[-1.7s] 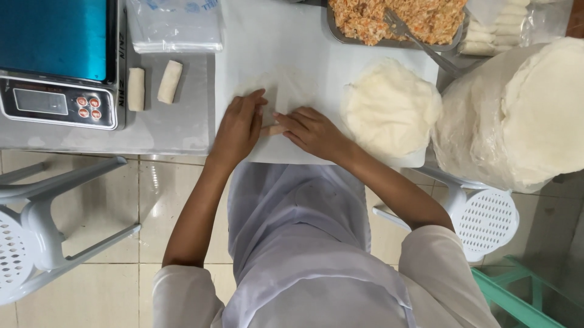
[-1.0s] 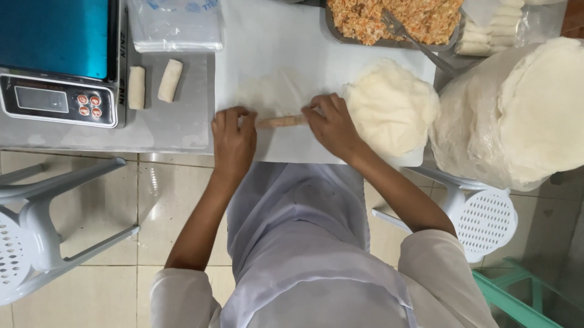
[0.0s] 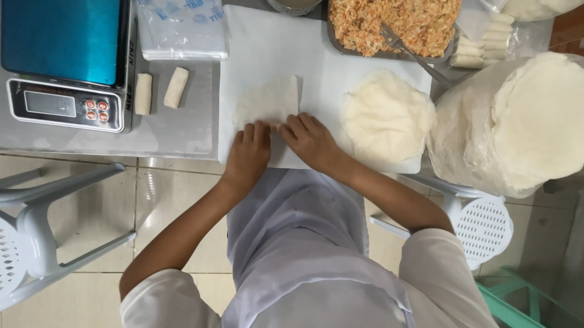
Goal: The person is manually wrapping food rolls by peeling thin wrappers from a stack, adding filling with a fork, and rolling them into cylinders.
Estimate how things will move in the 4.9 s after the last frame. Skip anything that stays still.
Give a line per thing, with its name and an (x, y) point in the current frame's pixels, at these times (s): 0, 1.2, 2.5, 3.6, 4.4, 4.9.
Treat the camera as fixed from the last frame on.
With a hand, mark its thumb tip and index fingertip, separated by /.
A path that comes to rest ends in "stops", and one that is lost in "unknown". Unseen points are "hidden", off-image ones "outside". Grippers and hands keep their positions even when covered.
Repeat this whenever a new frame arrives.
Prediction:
spring roll: (276, 125) (281, 107) (281, 106) (284, 114) (280, 99) (277, 87)
left hand: (262, 136)/(262, 127) (278, 128)/(285, 117) (284, 131)/(290, 114) (274, 118)/(275, 116) (268, 94)/(268, 99) (262, 83)/(261, 86)
right hand: (287, 125)/(285, 127) (274, 8)/outside (287, 110)/(266, 82) (289, 117)/(286, 113) (288, 103)/(284, 103) (289, 85)/(283, 85)

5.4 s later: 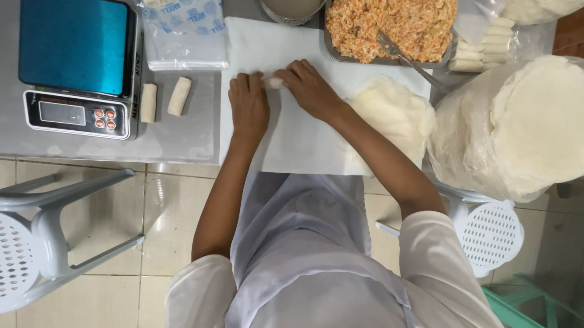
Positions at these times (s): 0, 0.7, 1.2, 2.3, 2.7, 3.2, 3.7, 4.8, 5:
spring roll: (273, 83) (252, 118) (167, 86) stops
thin round wrapper: (392, 117) (392, 117) (388, 119) (360, 125) (293, 118) (287, 113) (309, 139) (281, 124) (287, 115)
left hand: (258, 88)/(261, 81) (238, 89)/(250, 85) (288, 125)/(257, 96) (322, 128)/(328, 120) (263, 92)/(268, 93) (259, 98)/(277, 78) (271, 139)/(266, 133) (281, 140)/(257, 109) (288, 138)/(258, 106)
right hand: (284, 80)/(276, 79) (278, 128)/(267, 110) (366, 138)/(368, 130) (350, 150)/(358, 95) (333, 80)/(326, 83) (282, 134)/(288, 103) (337, 124)/(336, 112) (262, 114)/(256, 80) (313, 83)/(320, 68)

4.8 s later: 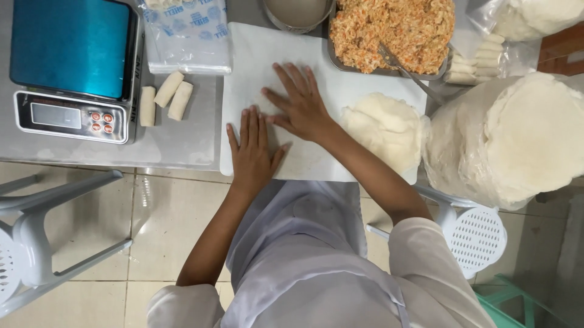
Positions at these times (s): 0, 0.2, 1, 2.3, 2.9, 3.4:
metal fork: (409, 73) (409, 73) (434, 38) (326, 145) (323, 152) (328, 155)
left hand: (285, 145)/(262, 114) (292, 144)/(263, 111) (292, 143)/(265, 113) (286, 171)/(274, 157) (287, 174)/(284, 174) (290, 174)/(288, 173)
right hand: (267, 119)/(263, 86) (318, 90)/(325, 75) (437, 35)/(455, 53) (338, 142)/(345, 144) (336, 152)/(347, 155) (342, 153)/(351, 158)

